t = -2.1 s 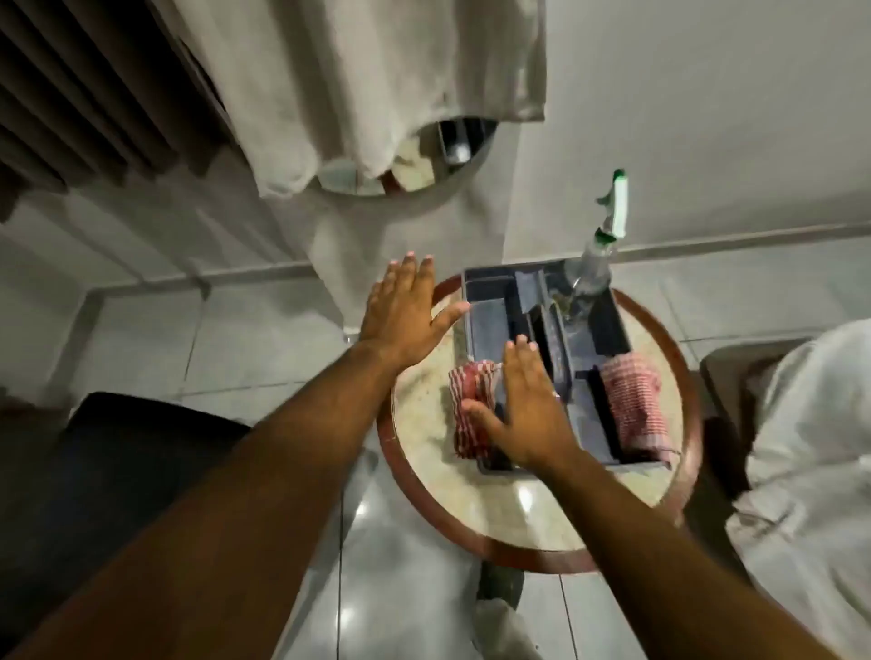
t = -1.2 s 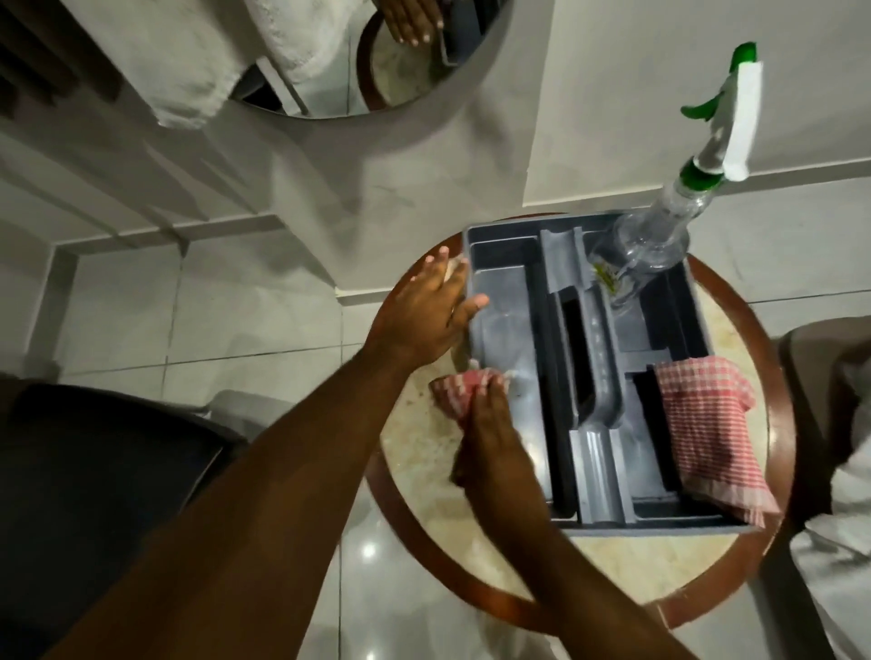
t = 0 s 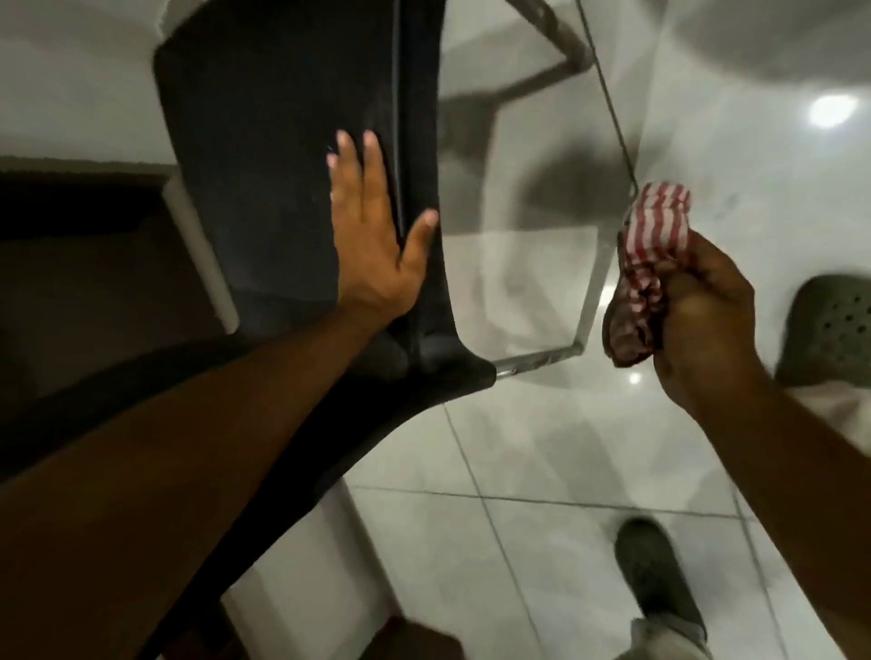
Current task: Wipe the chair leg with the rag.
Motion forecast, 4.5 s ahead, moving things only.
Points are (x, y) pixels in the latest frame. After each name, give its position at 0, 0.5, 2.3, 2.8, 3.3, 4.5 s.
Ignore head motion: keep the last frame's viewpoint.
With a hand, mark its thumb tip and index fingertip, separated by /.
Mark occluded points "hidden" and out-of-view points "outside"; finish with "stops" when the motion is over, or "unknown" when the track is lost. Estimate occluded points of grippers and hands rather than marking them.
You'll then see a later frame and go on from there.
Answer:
red and white striped rag: (646, 272) (504, 344) (552, 347) (535, 346) (540, 342) (487, 340)
left hand: (431, 209)/(362, 154) (414, 211)/(358, 151) (419, 209)/(346, 156) stops
right hand: (648, 252)/(637, 250) (514, 338)/(521, 327) (556, 334)/(552, 333) (531, 342)/(532, 342) (527, 337)/(525, 331) (491, 347)/(510, 337)

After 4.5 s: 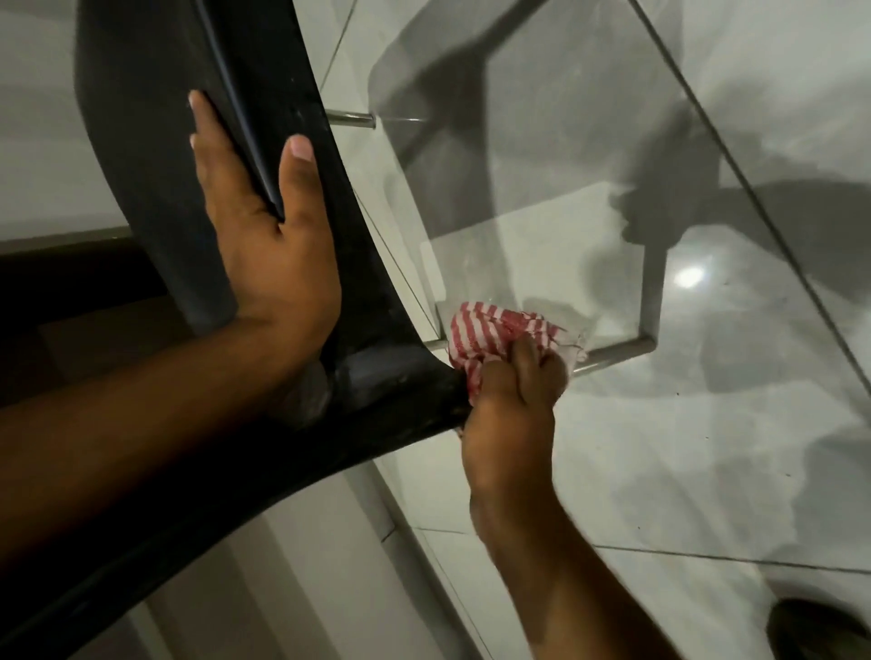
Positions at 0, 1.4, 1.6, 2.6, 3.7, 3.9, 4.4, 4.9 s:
red and white striped rag: (506, 343) (596, 333) (627, 322) (633, 338) outside outside outside outside
left hand: (292, 133)/(185, 96) (297, 139)/(187, 85) (297, 123)/(177, 68) (302, 141)/(196, 101) outside outside outside outside
right hand: (488, 350)/(526, 333) (581, 327)/(580, 314) (622, 308)/(620, 309) (626, 317)/(614, 324) outside outside outside outside

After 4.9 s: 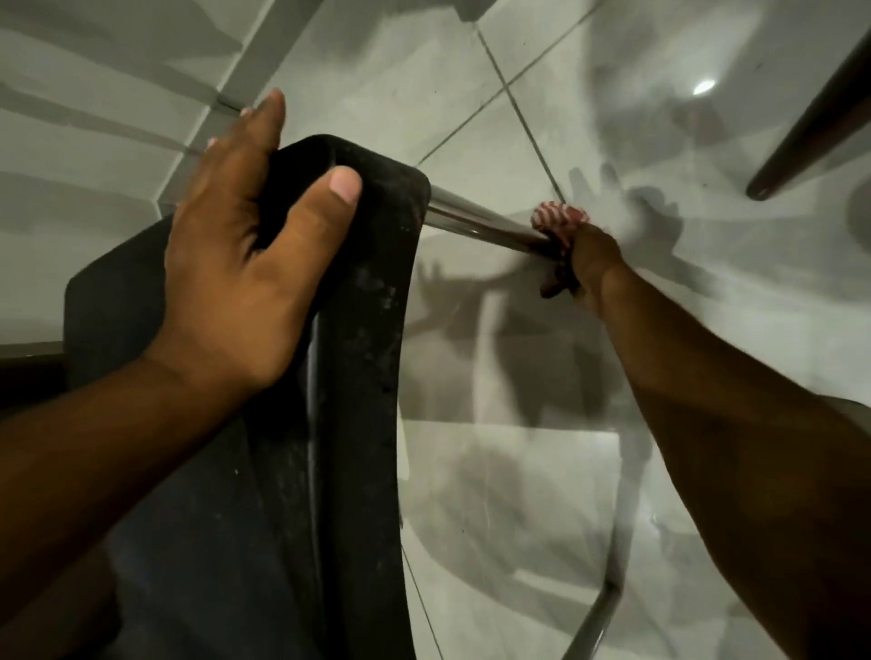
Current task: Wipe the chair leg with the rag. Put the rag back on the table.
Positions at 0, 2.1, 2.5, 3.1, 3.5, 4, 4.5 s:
red and white striped rag: (558, 238) (564, 239) (471, 194) (563, 237) (567, 245) hidden hidden
left hand: (324, 175)/(270, 100) (330, 189)/(300, 93) (341, 162)/(271, 102) (327, 177)/(267, 74) (329, 186)/(283, 127) (387, 59)/(281, 101) unknown
right hand: (567, 235)/(563, 230) (561, 230)/(557, 230) (463, 182)/(467, 174) (555, 227)/(554, 225) (574, 234)/(559, 223) unknown

